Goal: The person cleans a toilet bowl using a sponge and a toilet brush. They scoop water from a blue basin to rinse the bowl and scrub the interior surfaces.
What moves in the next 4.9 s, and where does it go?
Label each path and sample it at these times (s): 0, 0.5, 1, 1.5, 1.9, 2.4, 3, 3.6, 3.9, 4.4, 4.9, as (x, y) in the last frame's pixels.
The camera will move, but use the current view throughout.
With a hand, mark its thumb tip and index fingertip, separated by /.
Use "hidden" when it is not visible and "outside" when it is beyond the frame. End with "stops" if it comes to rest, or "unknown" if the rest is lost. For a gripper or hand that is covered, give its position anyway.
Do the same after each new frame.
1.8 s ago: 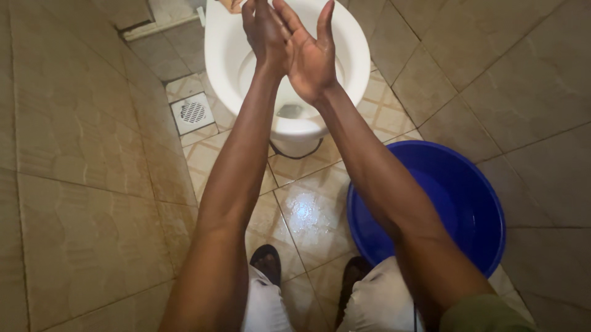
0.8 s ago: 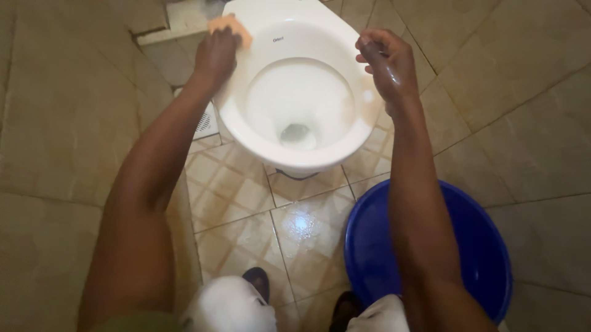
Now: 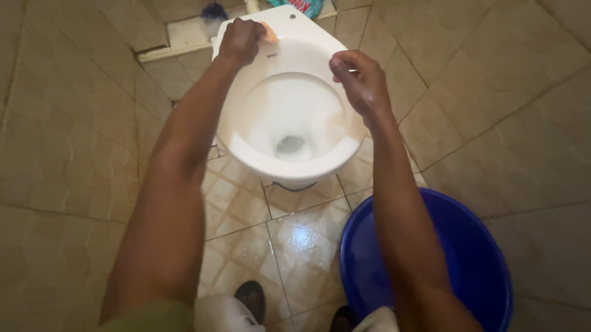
orange sponge: (267, 34) (377, 48) (302, 196) (202, 143) (252, 159) (326, 184) (352, 126) (328, 54) (284, 55) (203, 58) (233, 55)
left hand: (256, 36)/(264, 28) (309, 31)/(312, 26) (193, 66)/(201, 74) (163, 72)/(173, 79) (179, 72)/(184, 70) (225, 79)/(201, 69) (235, 78)/(226, 83) (233, 90)/(207, 73) (228, 89)/(205, 73) stops
right hand: (333, 60)/(333, 58) (376, 52)/(372, 49) (320, 202)/(303, 188) (214, 162)/(206, 156) (246, 203)/(247, 194) (346, 190)/(331, 180) (359, 139)/(356, 120) (342, 57)/(339, 55) unknown

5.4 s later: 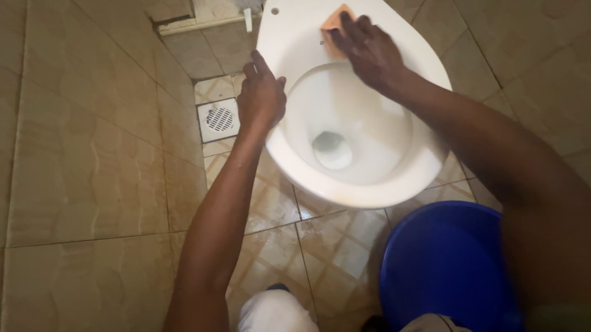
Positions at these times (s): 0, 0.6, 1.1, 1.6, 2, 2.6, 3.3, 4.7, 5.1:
orange sponge: (337, 29) (363, 28) (402, 164) (293, 157) (283, 141) (288, 146) (274, 50) (467, 71) (465, 61)
left hand: (284, 79)/(251, 51) (280, 79)/(253, 50) (283, 75)/(255, 47) (275, 60)/(254, 48) (283, 53)/(256, 41) (290, 158)/(277, 131) (284, 58)/(248, 33) (440, 89)/(442, 69) (368, 63)/(367, 63)
right hand: (356, 50)/(335, 32) (373, 48)/(366, 34) (418, 159)/(401, 160) (318, 176)/(300, 167) (302, 179)/(283, 173) (305, 177)/(291, 173) (418, 136)/(418, 127) (483, 57)/(473, 51) (456, 72)/(472, 55)

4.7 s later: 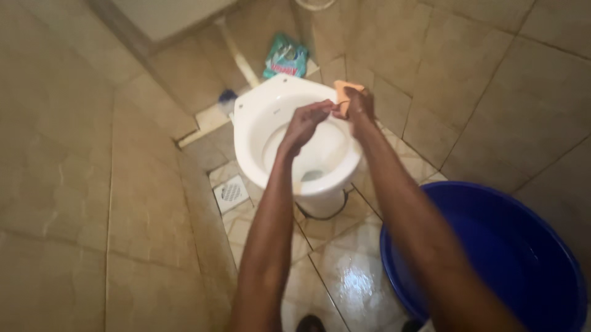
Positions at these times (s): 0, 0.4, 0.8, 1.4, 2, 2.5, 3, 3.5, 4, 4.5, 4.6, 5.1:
orange sponge: (345, 96) (349, 92) (343, 97) (344, 99) (348, 118) (307, 175) (330, 175) (295, 179) (363, 102) (351, 76) (346, 70) (351, 109)
left hand: (326, 110)/(325, 100) (289, 114)/(292, 115) (344, 131)/(339, 135) (347, 135)/(334, 146) (329, 123)/(324, 135) (314, 121)/(312, 132) (303, 117)/(303, 126) (300, 116)/(299, 124) (279, 136)/(258, 120) (283, 133)/(254, 130) stops
right hand: (346, 86)/(344, 85) (347, 99)/(350, 87) (343, 103)/(343, 92) (343, 105)/(344, 94) (354, 120)/(345, 118) (315, 195)/(305, 184) (333, 189)/(328, 176) (309, 199)/(290, 190) (365, 109)/(360, 101) (366, 80)/(349, 76) (363, 75)/(344, 69) (349, 111)/(342, 109)

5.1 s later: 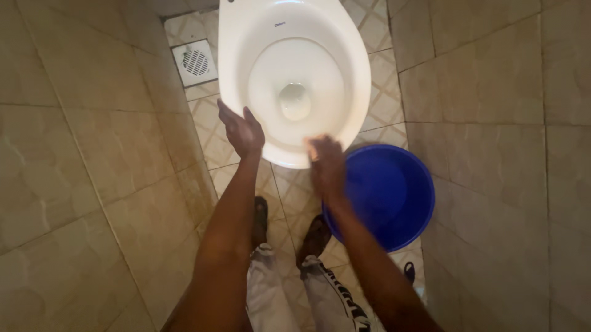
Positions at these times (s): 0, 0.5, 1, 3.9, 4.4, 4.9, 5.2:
orange sponge: (316, 146) (281, 149) (268, 134) hidden hidden hidden (369, 87)
left hand: (246, 108)/(217, 101) (243, 111)/(216, 104) (235, 112)/(224, 107) (248, 111)/(229, 112) (251, 108)/(231, 111) (249, 111)/(231, 114) (247, 112)/(228, 114)
right hand: (313, 148)/(309, 139) (285, 161)/(282, 147) (268, 140)/(270, 131) (231, 76)/(222, 79) unknown

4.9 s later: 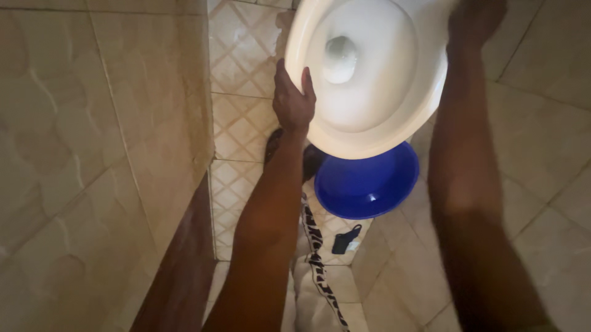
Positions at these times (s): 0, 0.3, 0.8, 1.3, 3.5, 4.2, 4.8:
orange sponge: hidden (439, 104) (444, 93) (449, 82) hidden (410, 160) (344, 150)
left hand: (306, 69)/(279, 58) (302, 68)/(275, 57) (305, 74)/(278, 62) (307, 74)/(281, 60) (273, 105)/(262, 91) (293, 115)/(261, 109) (306, 124)/(261, 116)
right hand: (473, 6)/outside (429, 110)/(443, 98) unknown

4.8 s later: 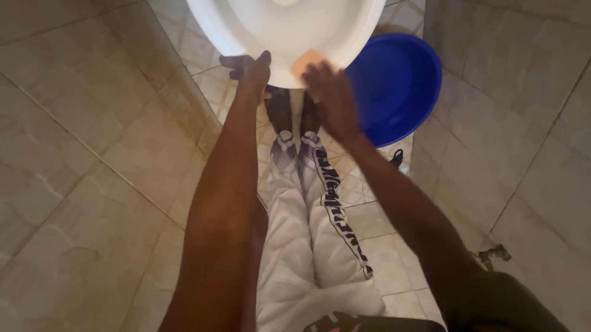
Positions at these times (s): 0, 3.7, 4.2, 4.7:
orange sponge: (308, 65) outside hidden hidden
left hand: (267, 51)/(219, 61) (276, 65)/(223, 66) stops
right hand: (317, 92)/(308, 70) outside unknown

